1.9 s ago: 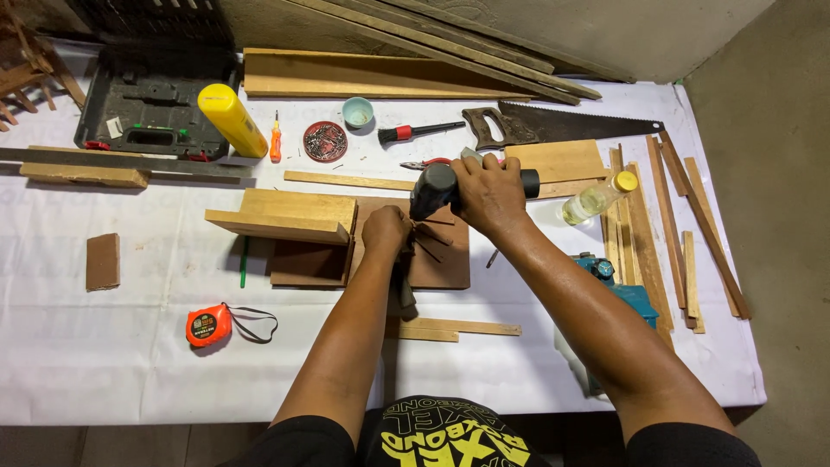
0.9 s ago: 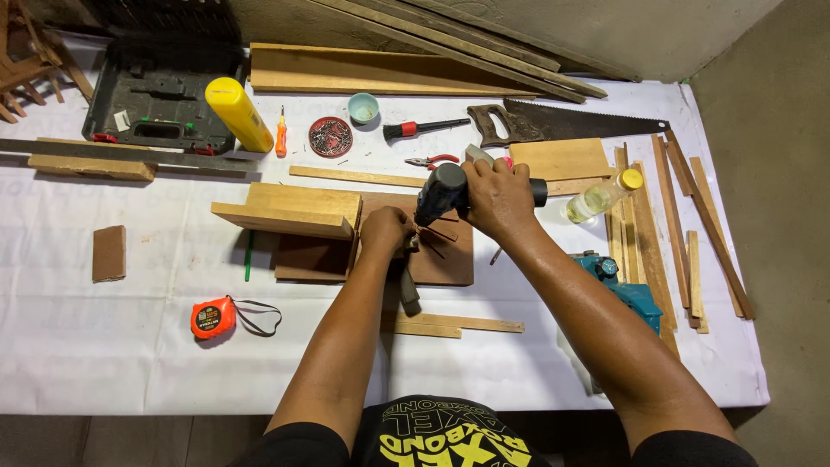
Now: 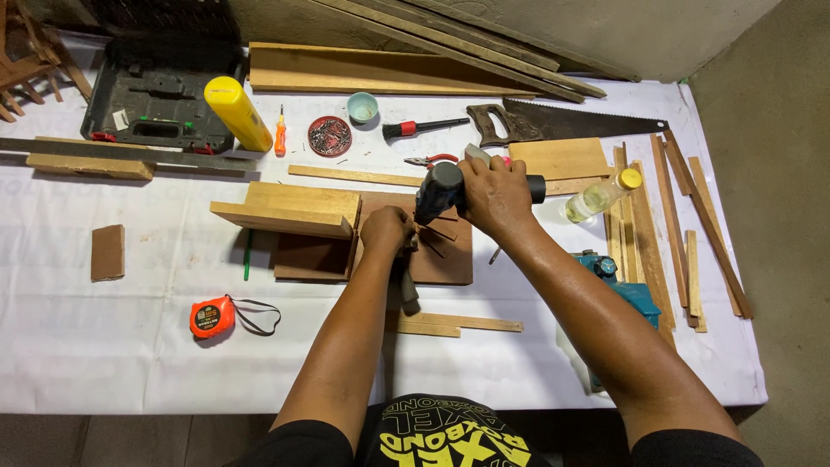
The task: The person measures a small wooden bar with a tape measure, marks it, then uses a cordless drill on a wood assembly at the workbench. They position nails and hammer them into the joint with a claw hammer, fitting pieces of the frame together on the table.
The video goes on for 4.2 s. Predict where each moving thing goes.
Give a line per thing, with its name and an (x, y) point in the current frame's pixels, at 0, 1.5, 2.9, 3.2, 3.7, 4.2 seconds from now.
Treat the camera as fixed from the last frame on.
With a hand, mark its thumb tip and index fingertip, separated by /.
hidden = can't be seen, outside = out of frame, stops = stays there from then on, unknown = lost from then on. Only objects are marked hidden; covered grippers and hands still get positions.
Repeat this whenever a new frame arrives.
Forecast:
blue cordless drill: (454, 187) (447, 193) (503, 225) (498, 226) (412, 186) (199, 175)
left hand: (410, 226)/(405, 222) (410, 229)/(404, 228) (441, 222)/(441, 186) (447, 229)/(453, 200) (356, 178)/(364, 147) (148, 170)/(148, 132)
right hand: (464, 194)/(466, 171) (462, 203)/(456, 179) (489, 235)/(503, 249) (488, 236)/(497, 254) (411, 206)/(416, 214) (203, 198)/(226, 204)

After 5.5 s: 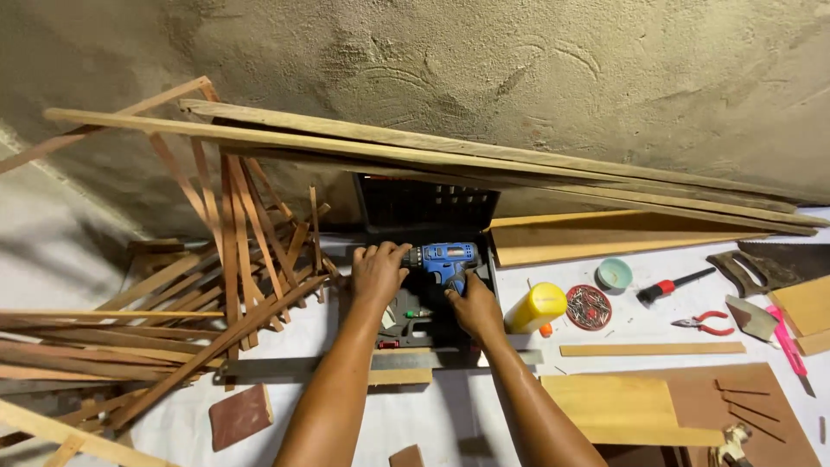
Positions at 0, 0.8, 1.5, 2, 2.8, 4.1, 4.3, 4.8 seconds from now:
blue cordless drill: (445, 262) (450, 258) (436, 243) stops
thin dark wooden stick: (756, 427) (756, 427) (756, 427) (756, 427) hidden (716, 382) (749, 388) (742, 390)
left hand: (406, 273)/(409, 245) (436, 281)/(433, 258) (563, 373)/(565, 353) (673, 401)/(672, 374) (686, 383)/(681, 360) (709, 401)/(693, 384) (727, 397)/(717, 370) (707, 393)/(704, 379)
right hand: (448, 291)/(468, 272) (446, 298)/(461, 273) (575, 374)/(578, 351) (689, 391)/(686, 372) (685, 396)/(670, 379) (710, 388)/(707, 373) (724, 385)/(718, 376) (729, 392)/(724, 383)

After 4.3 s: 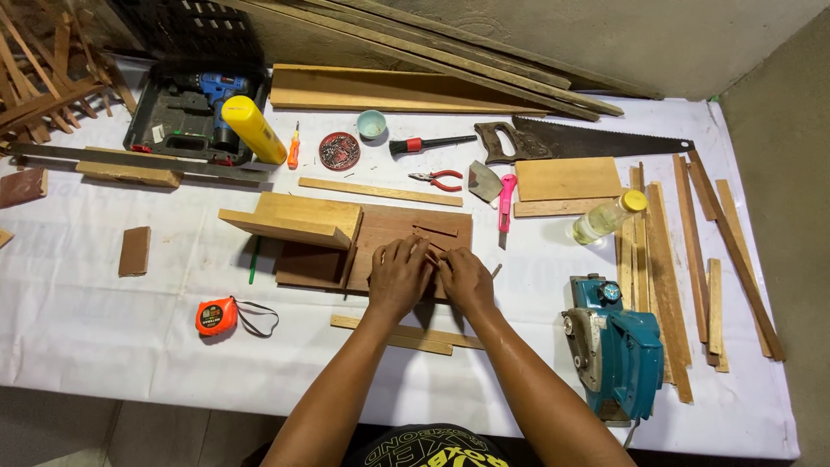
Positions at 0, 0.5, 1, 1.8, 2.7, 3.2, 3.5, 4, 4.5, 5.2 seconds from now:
thin dark wooden stick: (433, 257) (440, 263) (437, 274) hidden hidden hidden hidden hidden hidden hidden
small metal nail: hidden hidden hidden hidden hidden hidden hidden (357, 163) (356, 168) (417, 216)
left hand: (429, 268)/(424, 242) (430, 270)/(434, 259) (429, 278)/(429, 274) (361, 195)/(360, 191) (337, 162)/(339, 165) (340, 165)/(343, 167) (341, 166)/(342, 168) (342, 155)/(344, 153) (347, 164)/(347, 161) (409, 211)/(404, 210)
right hand: (440, 263)/(442, 256) (445, 270)/(447, 264) (442, 284)/(446, 275) (374, 196)/(375, 186) (348, 161)/(354, 157) (344, 160)/(348, 154) (346, 160)/(351, 159) (358, 160)/(361, 160) (357, 168)/(363, 171) (415, 221)/(414, 221)

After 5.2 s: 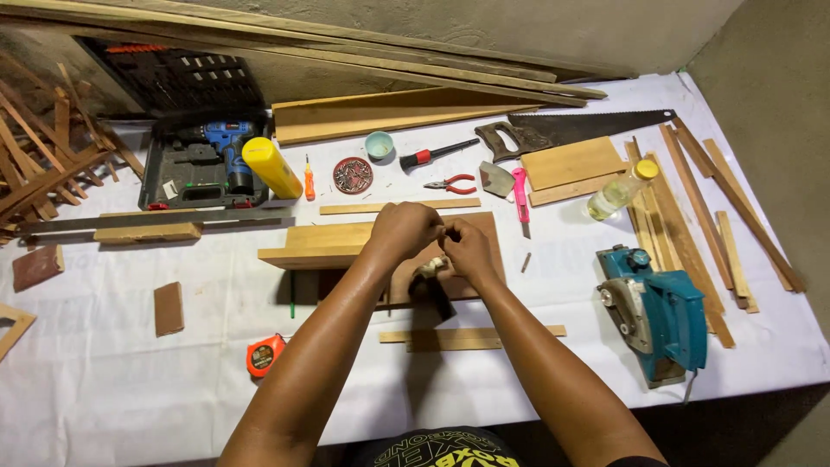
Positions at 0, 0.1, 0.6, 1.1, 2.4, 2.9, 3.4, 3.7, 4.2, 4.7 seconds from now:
thin dark wooden stick: hidden hidden (471, 277) (470, 265) (370, 280) (364, 274) (363, 275) (363, 275) (367, 270) (371, 268)
small metal nail: (442, 230) (460, 240) hidden hidden hidden hidden hidden hidden hidden hidden
left hand: (441, 226)/(434, 227) (457, 240)/(452, 241) (452, 270)/(452, 267) (457, 270)/(465, 251) (368, 271)/(360, 248) (356, 261)/(359, 241) (357, 260)/(361, 245) (358, 261)/(363, 243) (373, 258)/(363, 244) (370, 255)/(363, 244)
right hand: (442, 234)/(440, 235) (453, 238)/(453, 240) (480, 265)/(484, 262) (476, 270)/(482, 269) (374, 281)/(376, 285) (369, 277)/(369, 280) (369, 277)/(369, 280) (370, 276)/(370, 277) (372, 277)/(370, 275) (376, 278)/(376, 277)

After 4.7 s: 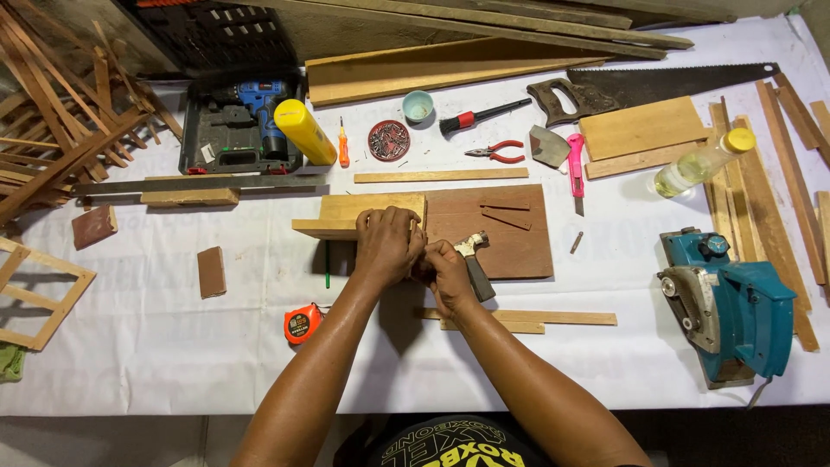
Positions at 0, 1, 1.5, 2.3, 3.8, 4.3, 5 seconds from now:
thin dark wooden stick: (420, 244) hidden hidden hidden (468, 219) (468, 209) (468, 197)
left hand: (419, 231)/(413, 219) (418, 233)/(409, 222) (416, 234)/(407, 222) (418, 237)/(406, 224) (471, 236)/(464, 225) (448, 205)/(444, 206) (463, 200)/(458, 195)
right hand: (424, 255)/(424, 253) (421, 224)/(421, 227) (417, 227)/(418, 230) (420, 231)/(417, 229) (478, 269)/(485, 259) (473, 222)/(473, 216) (473, 206)/(471, 196)

